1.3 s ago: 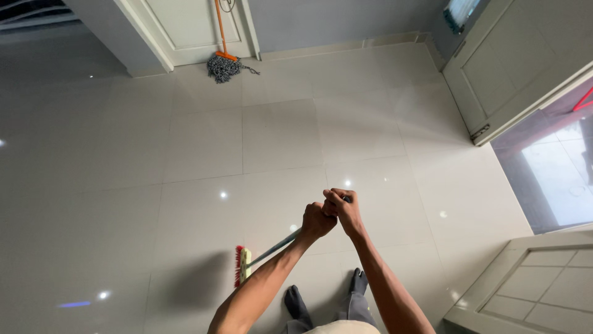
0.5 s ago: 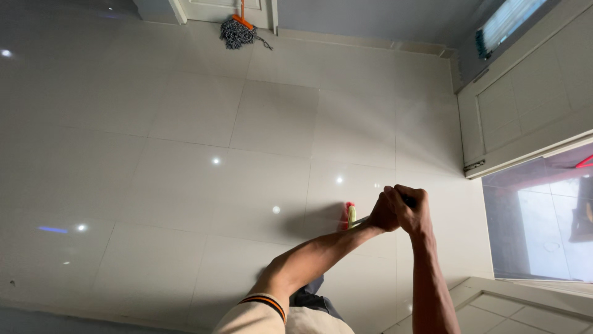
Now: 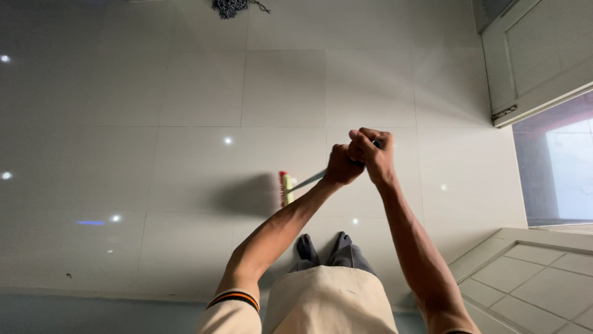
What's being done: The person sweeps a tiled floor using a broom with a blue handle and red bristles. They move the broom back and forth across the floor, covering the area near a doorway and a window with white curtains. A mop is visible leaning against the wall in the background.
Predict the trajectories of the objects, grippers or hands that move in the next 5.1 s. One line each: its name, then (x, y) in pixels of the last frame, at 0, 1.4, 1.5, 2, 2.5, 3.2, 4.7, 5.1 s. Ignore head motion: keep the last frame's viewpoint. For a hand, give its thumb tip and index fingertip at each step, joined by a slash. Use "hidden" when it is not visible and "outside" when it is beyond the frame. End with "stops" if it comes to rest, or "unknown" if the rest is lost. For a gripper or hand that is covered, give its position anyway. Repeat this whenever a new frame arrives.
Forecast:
broom with blue handle and red bristles: (308, 182) (441, 163) (424, 160) (335, 143) (407, 143) (469, 143) (466, 193) (370, 201)
left hand: (362, 157)/(360, 161) (511, 166)/(494, 167) (496, 157)/(481, 159) (390, 138)/(387, 144) (465, 151)/(467, 156) (523, 157)/(514, 156) (526, 195)/(510, 191) (441, 193)/(434, 192)
right hand: (353, 133)/(364, 153) (522, 129)/(525, 153) (503, 121)/(508, 146) (398, 118)/(398, 139) (488, 129)/(484, 149) (563, 118)/(555, 144) (542, 163)/(549, 191) (454, 163)/(453, 189)

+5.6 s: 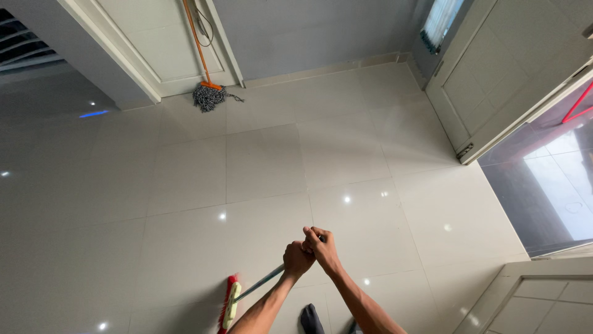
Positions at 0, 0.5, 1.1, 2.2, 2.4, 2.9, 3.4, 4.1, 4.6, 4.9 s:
broom with blue handle and red bristles: (262, 281) (368, 264) (347, 278) (336, 326) (375, 319) outside outside (349, 331) outside outside
left hand: (318, 248)/(310, 256) (427, 244)/(412, 253) (411, 255)/(399, 259) (399, 299)/(384, 308) (429, 299)/(417, 300) (380, 308)/(367, 311) (279, 311)/(271, 319) (404, 308)/(395, 305) (466, 332)/(448, 325) outside
right hand: (307, 228)/(312, 244) (415, 227)/(425, 248) (393, 233)/(402, 258) (381, 289)/(387, 312) (407, 289)/(421, 313) (359, 296)/(368, 324) (260, 298)/(263, 319) (381, 302)/(395, 326) outside/(480, 323) (434, 333)/(435, 329)

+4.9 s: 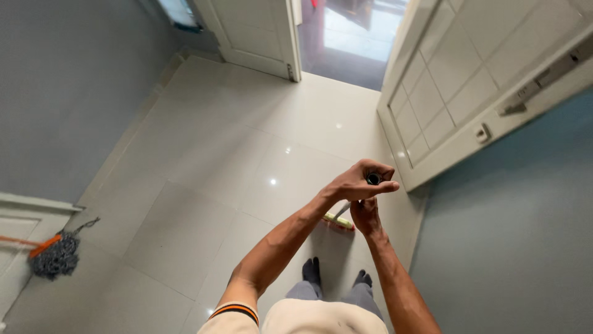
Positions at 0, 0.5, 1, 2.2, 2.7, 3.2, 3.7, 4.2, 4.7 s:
broom with blue handle and red bristles: (345, 208) (425, 293) (389, 305) hidden (384, 247) (393, 183) (344, 110) (418, 135) (390, 119)
left hand: (397, 185)/(373, 187) (470, 200)/(439, 212) (440, 239)/(415, 247) (371, 109)/(346, 122) (433, 170)/(406, 177) (405, 118)/(382, 132) (376, 71)/(354, 84) (418, 79)/(394, 97) (389, 78)/(372, 94)
right hand: (354, 192)/(353, 189) (423, 229)/(422, 222) (396, 252)/(392, 257) (341, 122)/(349, 135) (402, 191)/(402, 195) (381, 145)/(382, 151) (343, 94)/(353, 102) (388, 119)/(390, 125) (363, 116)/(366, 123)

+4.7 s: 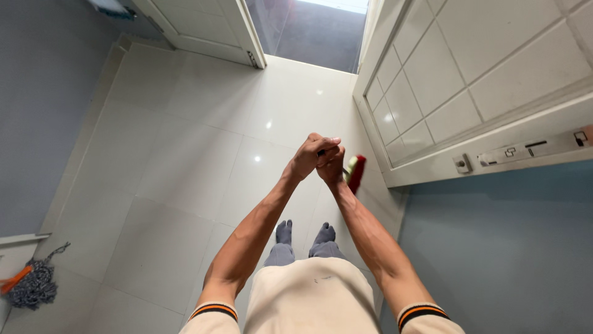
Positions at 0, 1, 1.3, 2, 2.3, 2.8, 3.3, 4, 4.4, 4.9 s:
broom with blue handle and red bristles: (347, 173) (330, 194) (293, 173) (312, 176) (328, 207) (284, 182) (237, 155) (160, 282) (174, 280) (195, 215)
left hand: (337, 138)/(317, 159) (318, 116)/(298, 138) (308, 110)/(288, 133) (308, 103)/(290, 128) (326, 125)/(311, 147) (328, 122)/(305, 137) (220, 142)/(199, 118) (184, 231)/(179, 226) (191, 230)/(193, 227) (214, 173)/(217, 173)
right hand: (319, 154)/(323, 163) (314, 146)/(313, 149) (295, 135)/(300, 135) (306, 138)/(306, 134) (322, 158)/(321, 161) (305, 134)/(314, 127) (221, 108)/(236, 124) (139, 227)/(157, 231) (154, 237)/(168, 240) (157, 191)/(172, 192)

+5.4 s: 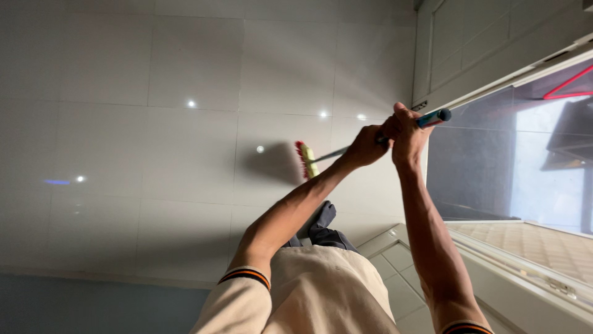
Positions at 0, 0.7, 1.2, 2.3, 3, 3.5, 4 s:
broom with blue handle and red bristles: (335, 154) (351, 137) (386, 146) (365, 92) (391, 64) outside (380, 12)
left hand: (388, 140)/(388, 144) (402, 132)/(405, 131) (435, 143)/(428, 148) (430, 110)/(428, 112) (473, 83)/(463, 82) (356, 16)/(340, 22) (450, 28)/(439, 35)
right hand: (400, 108)/(407, 128) (414, 112)/(408, 113) (476, 103)/(466, 130) (467, 70)/(446, 89) outside/(507, 31) outside outside

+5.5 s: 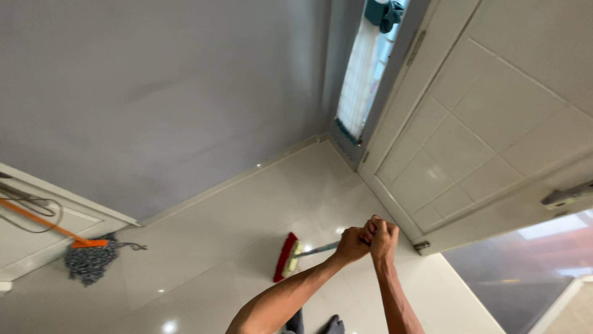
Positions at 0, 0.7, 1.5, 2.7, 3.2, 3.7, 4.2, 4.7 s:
broom with blue handle and red bristles: (320, 250) (375, 256) (282, 208) (294, 170) (274, 162) (367, 191) (352, 174) (275, 150)
left hand: (374, 241)/(367, 247) (436, 255)/(428, 256) (329, 214)/(324, 217) (353, 168)/(346, 171) (317, 169)/(313, 172) (419, 200)/(415, 203) (409, 181)/(400, 182) (324, 147)/(323, 151)
right hand: (379, 221)/(376, 233) (446, 224)/(446, 241) (329, 197)/(325, 209) (358, 138)/(352, 148) (316, 144)/(312, 157) (426, 160)/(417, 175) (409, 129)/(404, 145) (320, 120)/(320, 130)

